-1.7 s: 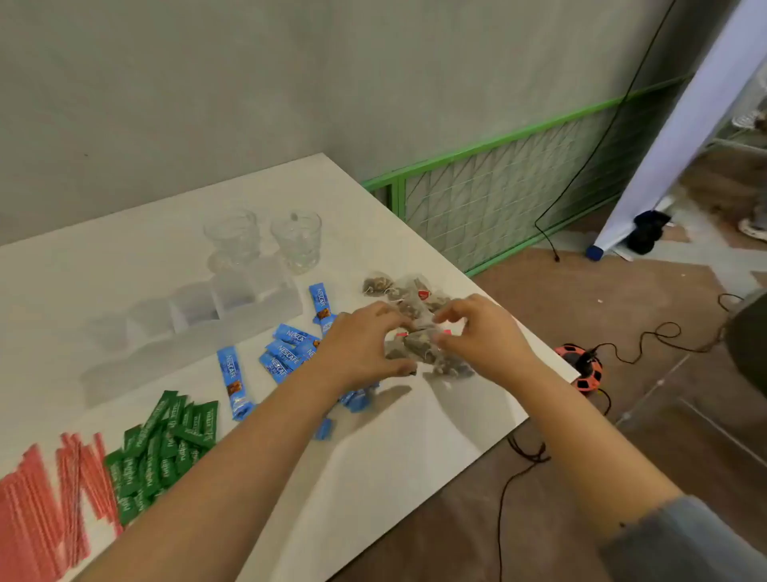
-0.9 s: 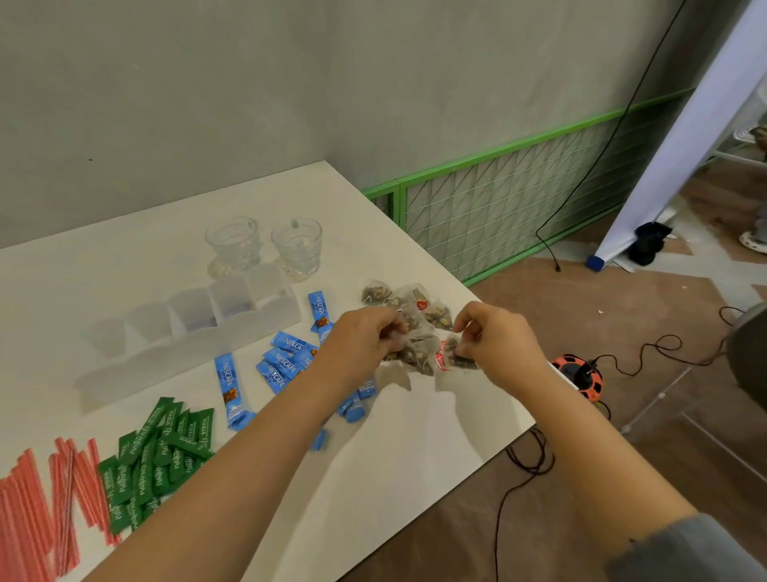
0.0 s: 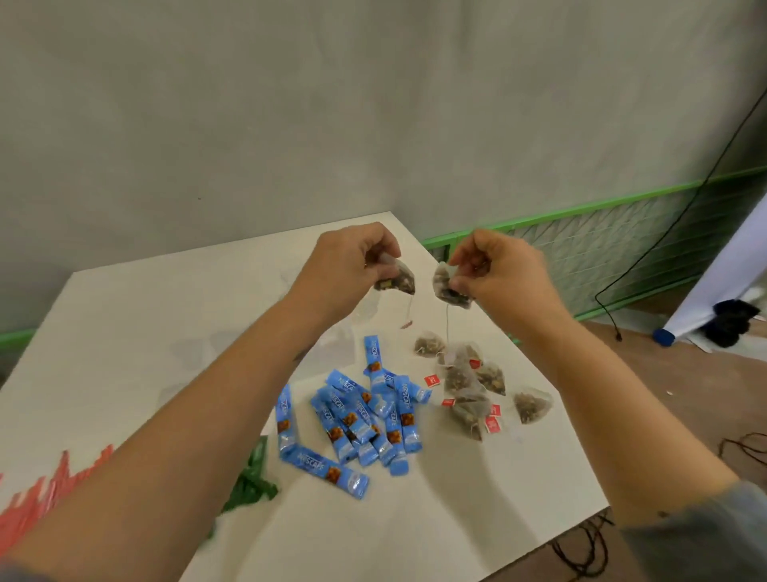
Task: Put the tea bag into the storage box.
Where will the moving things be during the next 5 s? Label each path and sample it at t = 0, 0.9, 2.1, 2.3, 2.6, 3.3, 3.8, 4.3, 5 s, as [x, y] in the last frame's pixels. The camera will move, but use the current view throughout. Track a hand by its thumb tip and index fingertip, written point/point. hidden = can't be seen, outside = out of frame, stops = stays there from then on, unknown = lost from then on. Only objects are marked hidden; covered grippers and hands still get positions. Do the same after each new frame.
pyramid tea bag: [397, 278] [312, 293] hidden hidden hidden hidden hidden hidden hidden
pyramid tea bag: [451, 286] [320, 287] hidden hidden hidden hidden hidden hidden hidden
pyramid tea bag: [531, 406] [531, 406] [531, 406] [531, 406] [531, 406] [531, 406] [526, 417] [531, 376] [493, 309]
pyramid tea bag: [471, 406] [471, 406] [471, 406] [471, 406] [471, 406] [471, 406] [465, 407] [460, 373] [438, 314]
left hand: [391, 270]/[394, 256] [311, 286]/[319, 283] [335, 298]/[342, 289] [350, 291]/[357, 280] [393, 309]/[401, 293] [479, 421]/[477, 387] [465, 418]/[463, 413] [467, 369]/[468, 370] [429, 302]/[429, 302]
right hand: [453, 283]/[451, 268] [337, 287]/[322, 275] [308, 322]/[323, 328] [329, 316]/[336, 312] [395, 317]/[397, 311] [525, 393]/[517, 364] [554, 421]/[526, 406] [550, 369]/[531, 365] [518, 303]/[496, 296]

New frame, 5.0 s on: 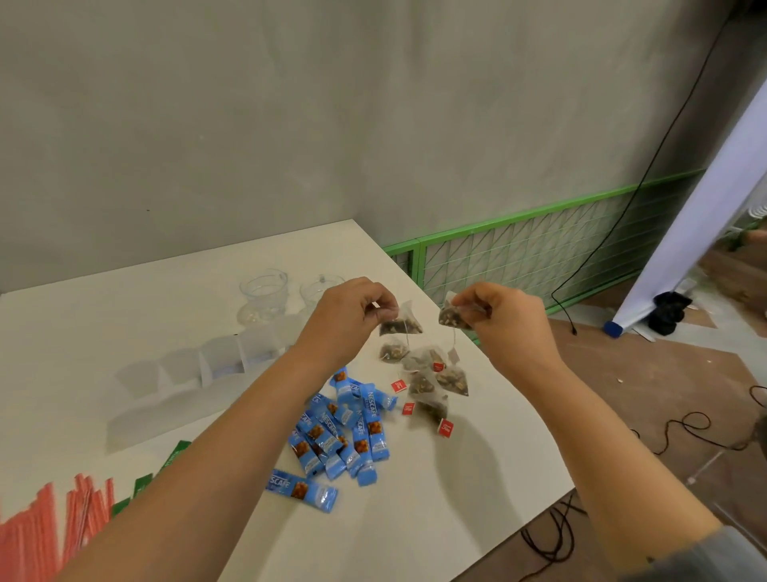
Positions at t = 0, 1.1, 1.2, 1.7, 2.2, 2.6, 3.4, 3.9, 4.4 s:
pyramid tea bag: [453, 314] [286, 303] [285, 308] hidden hidden hidden hidden hidden hidden
pyramid tea bag: [401, 322] [284, 310] [285, 314] hidden hidden hidden hidden hidden hidden
pyramid tea bag: [422, 385] [422, 385] [422, 385] [422, 385] [422, 385] [422, 385] [422, 385] [422, 385] [428, 400]
left hand: [391, 310]/[391, 310] [276, 295]/[282, 295] [277, 301]/[283, 300] [291, 331]/[302, 332] [284, 324]/[305, 318] [282, 338]/[302, 340] [360, 330]/[372, 320] [434, 394]/[428, 372] [438, 415]/[434, 387]
right hand: [476, 308]/[455, 302] [301, 295]/[282, 291] [299, 301]/[282, 296] [274, 341]/[287, 356] [270, 341]/[286, 351] [279, 361]/[292, 366] [396, 320]/[388, 309] [457, 365]/[445, 350] [458, 383]/[450, 381]

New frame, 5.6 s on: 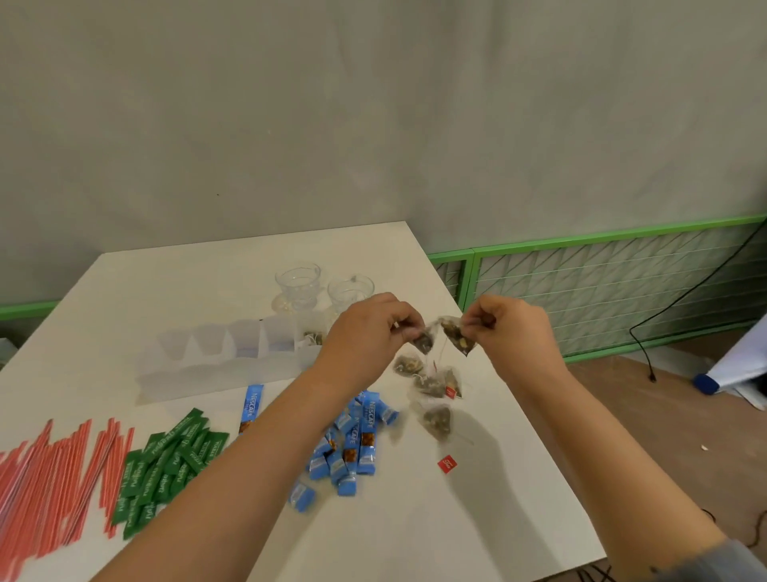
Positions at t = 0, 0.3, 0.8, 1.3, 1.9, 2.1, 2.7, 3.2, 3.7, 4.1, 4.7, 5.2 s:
pyramid tea bag: [423, 341] [367, 288] [320, 285] [310, 313] [315, 338] hidden hidden hidden hidden hidden hidden hidden
pyramid tea bag: [457, 334] [415, 298] [318, 285] [304, 316] hidden hidden hidden hidden hidden hidden hidden hidden
pyramid tea bag: [436, 420] [436, 420] [436, 420] [436, 420] [436, 420] [436, 420] [436, 420] [436, 420] [436, 420] [442, 425] [455, 384] [409, 315]
pyramid tea bag: [428, 384] [428, 384] [428, 384] [428, 384] [428, 384] [428, 384] [428, 384] [430, 389] [432, 395] [433, 399] [426, 372] [380, 297]
left hand: [419, 327]/[422, 327] [355, 277]/[359, 279] [309, 274]/[313, 274] [303, 299]/[308, 301] [300, 320]/[324, 317] [299, 324]/[316, 328] [302, 324]/[314, 331] [344, 314]/[368, 299] [432, 373]/[439, 346] [432, 388]/[432, 381] [424, 353]/[428, 354] [372, 283]/[373, 281]
right hand: [470, 327]/[462, 326] [431, 290]/[422, 288] [330, 275]/[320, 273] [314, 306]/[304, 306] [289, 349]/[307, 357] [285, 358]/[300, 355] [296, 353]/[305, 341] [372, 338]/[374, 326] [435, 388]/[434, 374] [447, 423]/[435, 418] [464, 375]/[451, 377] [420, 306]/[407, 305]

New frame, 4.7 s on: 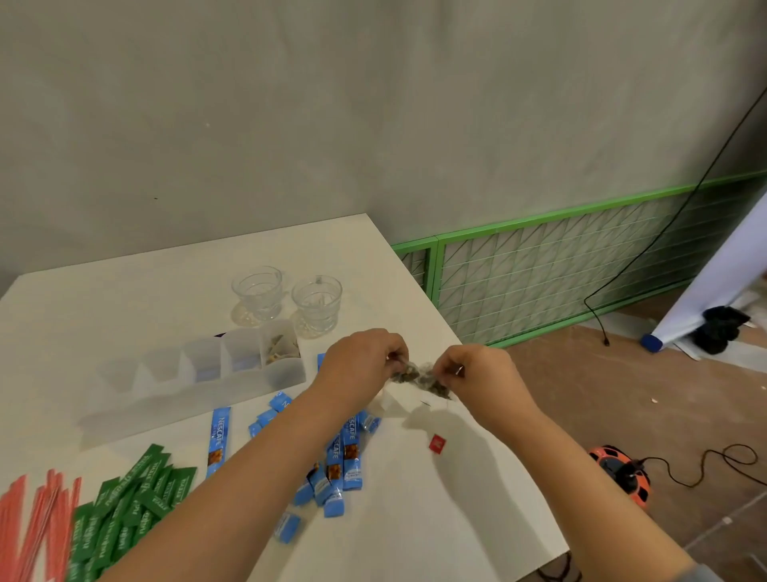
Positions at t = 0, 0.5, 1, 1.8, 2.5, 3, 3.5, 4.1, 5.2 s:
pyramid tea bag: [436, 384] [383, 320] [281, 295] [273, 345] hidden hidden hidden hidden hidden
pyramid tea bag: [405, 373] [346, 301] [274, 289] [265, 339] hidden hidden hidden hidden hidden
pyramid tea bag: [391, 367] [391, 367] [391, 367] [391, 367] [391, 367] [391, 367] [391, 367] [391, 367] [381, 348]
pyramid tea bag: [424, 377] [424, 377] [424, 377] [424, 377] [424, 377] [424, 377] [424, 377] [424, 377] [406, 350]
left hand: [402, 355]/[406, 355] [340, 289]/[342, 286] [269, 272]/[277, 272] [269, 324]/[275, 322] [273, 344]/[285, 339] [272, 338]/[290, 320] [327, 307]/[343, 287] [393, 366]/[406, 341] [376, 340]/[381, 336]
right hand: [445, 373]/[433, 377] [395, 309]/[381, 310] [283, 278]/[269, 280] [279, 333]/[270, 336] [262, 370]/[276, 357] [262, 361]/[271, 345] [336, 328]/[343, 305] [416, 381]/[409, 349] [396, 345]/[406, 346]

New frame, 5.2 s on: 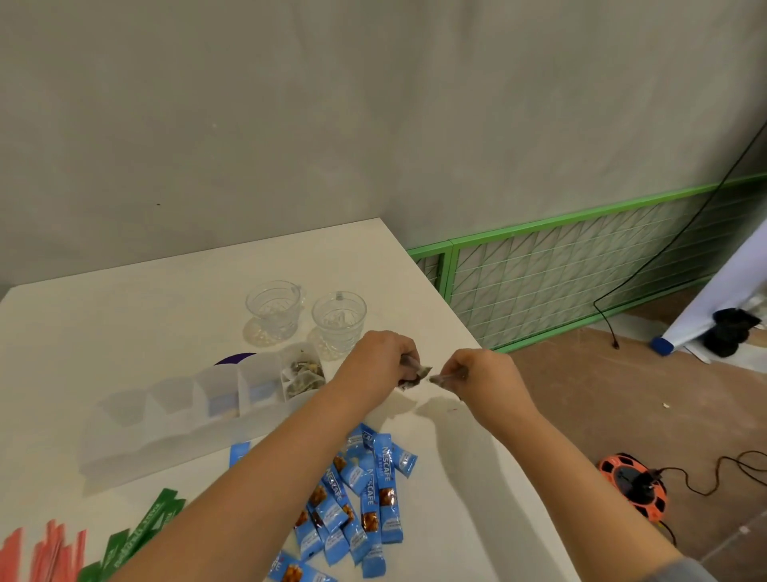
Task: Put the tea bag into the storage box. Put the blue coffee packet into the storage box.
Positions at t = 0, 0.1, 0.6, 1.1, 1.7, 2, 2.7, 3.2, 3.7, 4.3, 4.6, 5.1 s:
pyramid tea bag: [413, 376] [406, 362] [315, 332] [295, 364] hidden hidden hidden hidden hidden hidden hidden hidden
pyramid tea bag: [445, 380] [439, 371] [334, 337] [299, 369] hidden hidden hidden hidden hidden hidden hidden hidden
blue Nescafe coffee packet: [328, 453] [328, 453] [328, 453] [328, 453] [328, 453] [328, 453] [328, 453] [328, 453] [328, 454] [298, 427] [274, 394] [246, 345]
blue Nescafe coffee packet: [387, 487] [387, 487] [387, 487] [387, 487] [387, 487] [387, 487] [387, 487] [387, 487] [385, 476] [381, 408] [322, 384] [268, 337]
left hand: [410, 369]/[415, 363] [401, 359]/[406, 353] [308, 332]/[311, 324] [290, 353]/[299, 350] [294, 369]/[303, 335] [286, 372]/[313, 358] [272, 376]/[301, 333] [323, 468]/[305, 451] [335, 493]/[290, 482] [318, 463]/[307, 455] [270, 402]/[274, 398] [232, 343]/[234, 337]
right hand: [433, 375]/[443, 375] [429, 365]/[438, 365] [339, 337]/[336, 334] [302, 361]/[295, 357] [287, 399]/[295, 382] [285, 414]/[303, 403] [335, 381]/[331, 356] [383, 465]/[390, 447] [378, 495]/[400, 458] [374, 422]/[380, 432] [321, 376]/[327, 392] [272, 330]/[274, 318]

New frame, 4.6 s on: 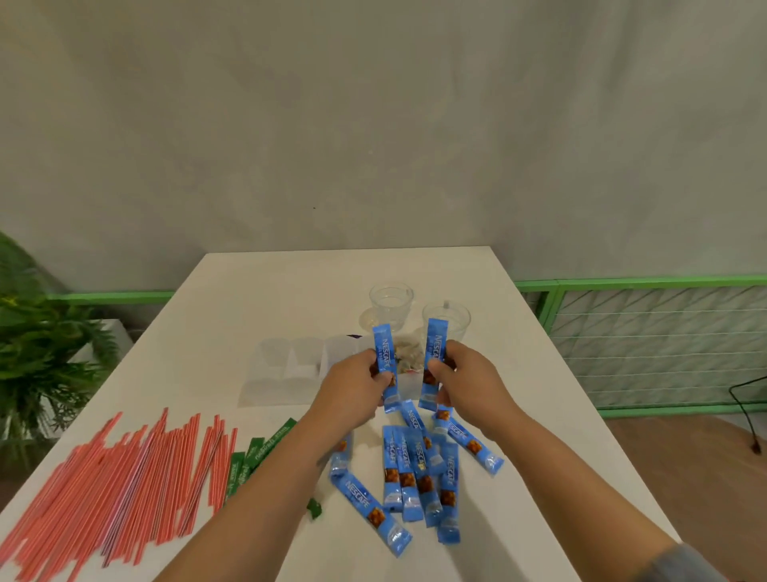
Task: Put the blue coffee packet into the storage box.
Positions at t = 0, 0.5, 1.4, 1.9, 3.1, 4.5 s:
blue Nescafe coffee packet: [386, 366] [369, 324] [368, 342] [364, 340] [363, 329] [363, 329]
blue Nescafe coffee packet: [433, 362] [391, 319] [379, 338] [374, 336] [380, 340] hidden
blue Nescafe coffee packet: [442, 415] [442, 415] [442, 415] [442, 415] [449, 399] [402, 324]
blue Nescafe coffee packet: [472, 444] [472, 444] [472, 444] [472, 444] [458, 430] [444, 346]
left hand: [387, 368]/[388, 366] [362, 318]/[362, 315] [369, 340]/[357, 324] [368, 330]/[348, 301] [456, 403]/[436, 393] [403, 323]/[401, 326]
right hand: [432, 356]/[434, 370] [394, 314]/[396, 306] [378, 337]/[387, 324] [376, 326]/[398, 301] [459, 429]/[472, 425] [439, 328]/[442, 334]

